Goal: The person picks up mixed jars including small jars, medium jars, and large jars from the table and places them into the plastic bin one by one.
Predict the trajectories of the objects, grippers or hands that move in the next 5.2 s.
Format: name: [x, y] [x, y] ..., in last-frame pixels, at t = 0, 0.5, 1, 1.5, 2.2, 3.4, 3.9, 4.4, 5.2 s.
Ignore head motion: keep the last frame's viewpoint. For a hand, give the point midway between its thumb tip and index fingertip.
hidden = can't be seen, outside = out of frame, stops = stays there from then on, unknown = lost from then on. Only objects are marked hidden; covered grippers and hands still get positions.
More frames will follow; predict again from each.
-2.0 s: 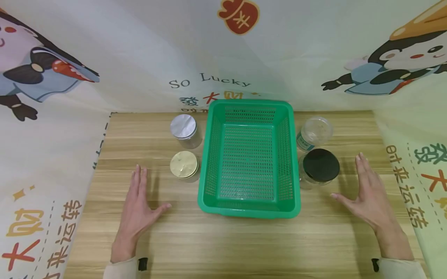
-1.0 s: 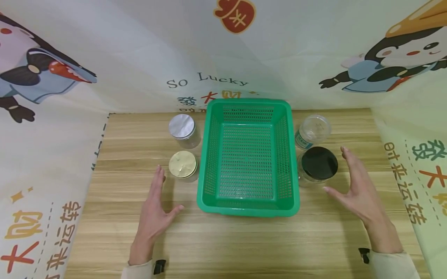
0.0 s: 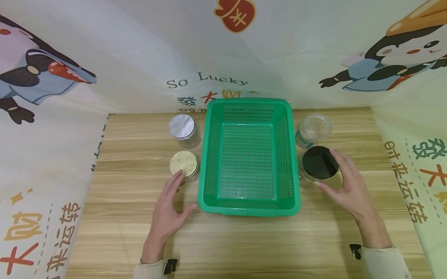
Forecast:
clear jar with black lid: [319, 164] [319, 164] [324, 162] [329, 161] [331, 162] [314, 153] [295, 157] [281, 162] [262, 163]
left hand: [188, 185] [194, 186] [205, 187] [208, 185] stops
right hand: [310, 166] [309, 163] [317, 162] [322, 160] [322, 162] [306, 155] [286, 160] [273, 164] [254, 166]

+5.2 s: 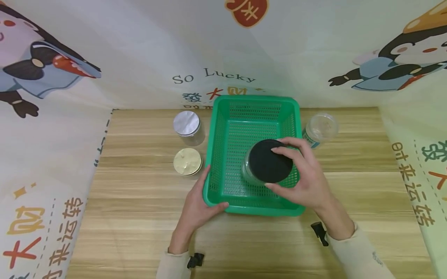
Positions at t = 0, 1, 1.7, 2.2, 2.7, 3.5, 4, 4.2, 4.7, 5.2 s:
clear jar with black lid: [269, 163] [248, 172] [240, 178] [237, 179] [236, 179] [236, 176] stops
right hand: [261, 165] [243, 171] [234, 175] [231, 177] [229, 177] [229, 174] [230, 170] [230, 171] [237, 168] [245, 165]

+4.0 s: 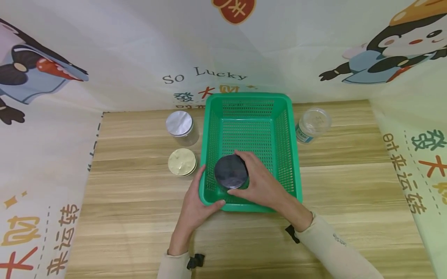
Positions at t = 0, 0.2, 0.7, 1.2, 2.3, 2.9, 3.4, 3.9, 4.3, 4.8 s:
right hand: [225, 169] [225, 170] [232, 166] [240, 163] [271, 143] [284, 138] [296, 129] [296, 130] [299, 127] [300, 127]

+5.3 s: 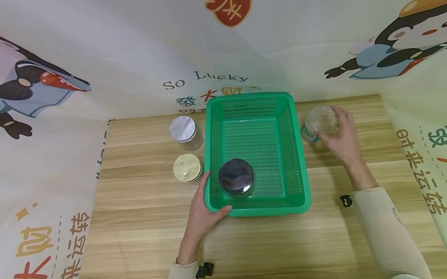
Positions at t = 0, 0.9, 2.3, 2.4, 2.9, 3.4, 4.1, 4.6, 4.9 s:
clear jar with teal label: [320, 124] [320, 123] [326, 122] [325, 122] [305, 130] [286, 143] [279, 153] [276, 155] [273, 157]
right hand: [310, 122] [310, 121] [314, 120] [313, 121] [293, 130] [276, 142] [270, 150] [267, 153] [264, 155]

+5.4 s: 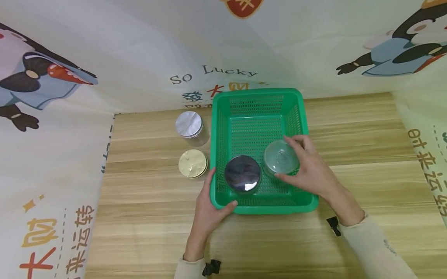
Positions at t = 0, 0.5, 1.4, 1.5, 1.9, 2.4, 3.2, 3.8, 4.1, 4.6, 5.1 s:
clear jar with teal label: [281, 159] [279, 166] [277, 173] stops
left hand: [221, 181] [221, 180] [221, 180] [221, 180] [220, 180] [221, 180] [220, 181] [218, 182] [216, 181] [195, 182] [184, 178]
right hand: [271, 155] [270, 163] [268, 171] [268, 171] [267, 171] [268, 167] [274, 162] [281, 163] [283, 164] [287, 164] [288, 163]

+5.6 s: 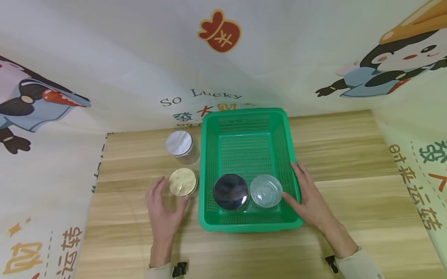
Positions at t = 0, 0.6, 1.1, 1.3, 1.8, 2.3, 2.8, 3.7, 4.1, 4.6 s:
small jar with gold lid: [183, 183] [183, 183] [183, 184] [183, 183] [183, 183] [181, 183] [171, 184] [177, 170] [182, 161] [186, 156]
left hand: [176, 184] [183, 182] [186, 181] [185, 181] [185, 180] [183, 180] [173, 181] [179, 169] [184, 160] [188, 156]

